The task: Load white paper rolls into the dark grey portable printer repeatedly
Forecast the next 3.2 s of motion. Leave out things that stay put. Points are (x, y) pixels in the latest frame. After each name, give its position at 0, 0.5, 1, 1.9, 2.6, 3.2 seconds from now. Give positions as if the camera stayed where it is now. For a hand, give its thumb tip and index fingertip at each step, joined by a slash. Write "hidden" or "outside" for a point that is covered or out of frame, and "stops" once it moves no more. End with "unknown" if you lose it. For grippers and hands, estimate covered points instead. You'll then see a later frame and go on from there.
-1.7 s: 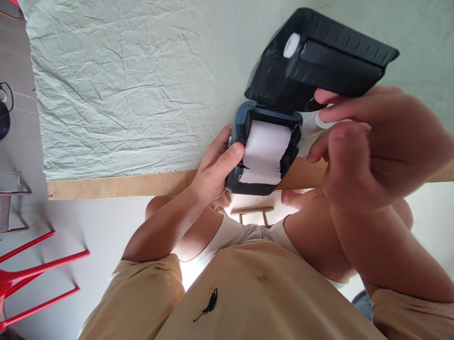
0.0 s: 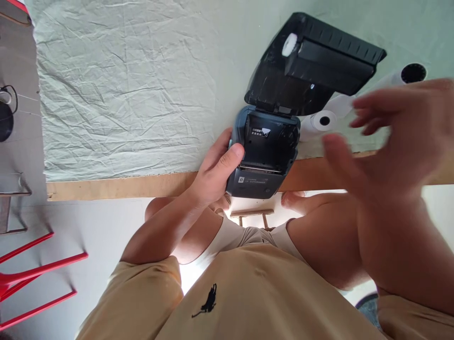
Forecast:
thick white paper roll with small core: (319, 123) (314, 128) (319, 121) (312, 134) (262, 145) (264, 155)
left hand: (233, 142)/(253, 142) (225, 147)/(256, 140) (221, 149)/(255, 139) (232, 151)/(250, 133) (231, 153)/(251, 133) (257, 177)/(237, 109)
right hand: (316, 137)/(341, 106) (298, 139)/(299, 122) (306, 138)/(303, 104) (298, 137)/(291, 130) (272, 145)/(269, 162) unknown

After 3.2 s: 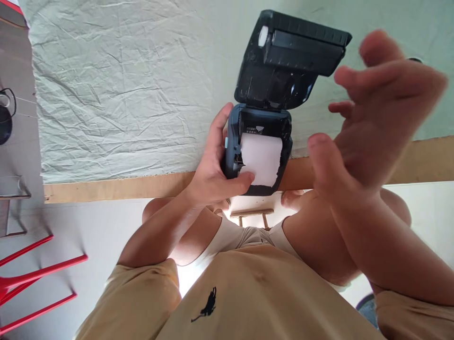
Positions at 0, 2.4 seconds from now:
dark grey portable printer: (261, 130) (262, 139)

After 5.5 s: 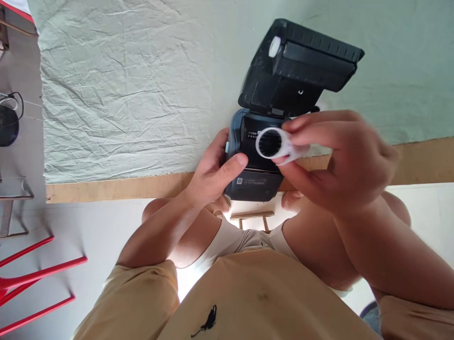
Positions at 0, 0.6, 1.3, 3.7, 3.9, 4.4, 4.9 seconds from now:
dark grey portable printer: (258, 135) (261, 133) (260, 153) (260, 133) (263, 135) (269, 138) (262, 137)
thin white paper roll with wide core: (279, 144) (255, 151) (265, 177) (259, 152) (261, 154) (266, 162) (426, 87)
left hand: (226, 162)/(251, 139) (236, 173)/(251, 129) (248, 199)/(237, 112) (231, 145)/(251, 143) (233, 149)/(252, 147) (229, 159)/(257, 151) (231, 138)/(252, 143)
right hand: (277, 145)/(273, 147) (256, 183)/(255, 177) (252, 173)/(269, 164) (302, 147)/(276, 156) (285, 146)/(271, 155) (276, 166)/(270, 166) (385, 87)/(380, 98)

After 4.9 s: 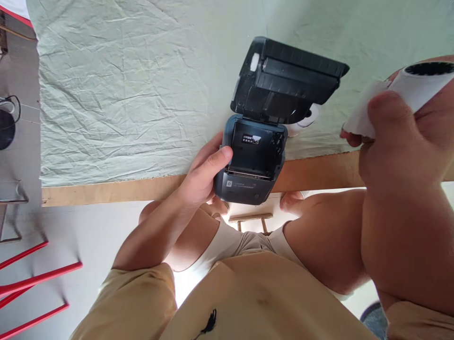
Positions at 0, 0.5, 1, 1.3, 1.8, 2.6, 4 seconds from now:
thick white paper roll with small core: (305, 119) (305, 119) (302, 129) (302, 128) (320, 141) (267, 144) (259, 153)
thin white paper roll with wide core: (408, 91) (351, 101) stops
left hand: (226, 141)/(247, 145) (227, 136)/(249, 145) (214, 140)/(250, 145) (228, 147)/(247, 146) (218, 140)/(247, 143) (231, 153)/(244, 151) (231, 158)/(249, 154)
right hand: (371, 91)/(369, 101) (324, 127)/(349, 73) (294, 143)/(282, 118) (288, 140)/(286, 115) (285, 150)/(283, 123) (269, 146)/(265, 152) (274, 150)/(260, 154)

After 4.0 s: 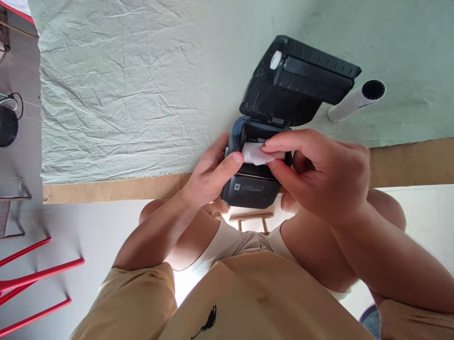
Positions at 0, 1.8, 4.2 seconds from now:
dark grey portable printer: (261, 138) (257, 157) (260, 152)
thick white paper roll with small core: (261, 153) (254, 184) (257, 163)
left hand: (233, 157)/(251, 154) (233, 165)/(235, 115) (226, 145)/(249, 146)
right hand: (277, 150)/(262, 154) (256, 165)/(258, 126) (288, 156)/(294, 137)

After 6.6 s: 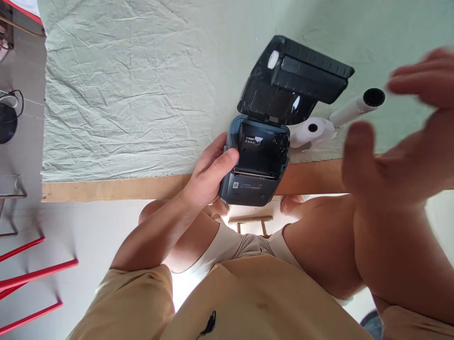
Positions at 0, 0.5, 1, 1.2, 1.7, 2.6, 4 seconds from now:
thin white paper roll with wide core: (358, 107) (347, 115) (345, 119) (347, 118) (351, 124) (343, 124) (337, 138)
left hand: (228, 140)/(252, 146) (234, 150)/(254, 146) unknown
right hand: (321, 134)/(339, 87) (332, 132)/(329, 103) (335, 135)/(325, 103) (329, 134)/(327, 109) (325, 134)/(332, 105) (327, 137)/(326, 111) (310, 147)/(330, 150)

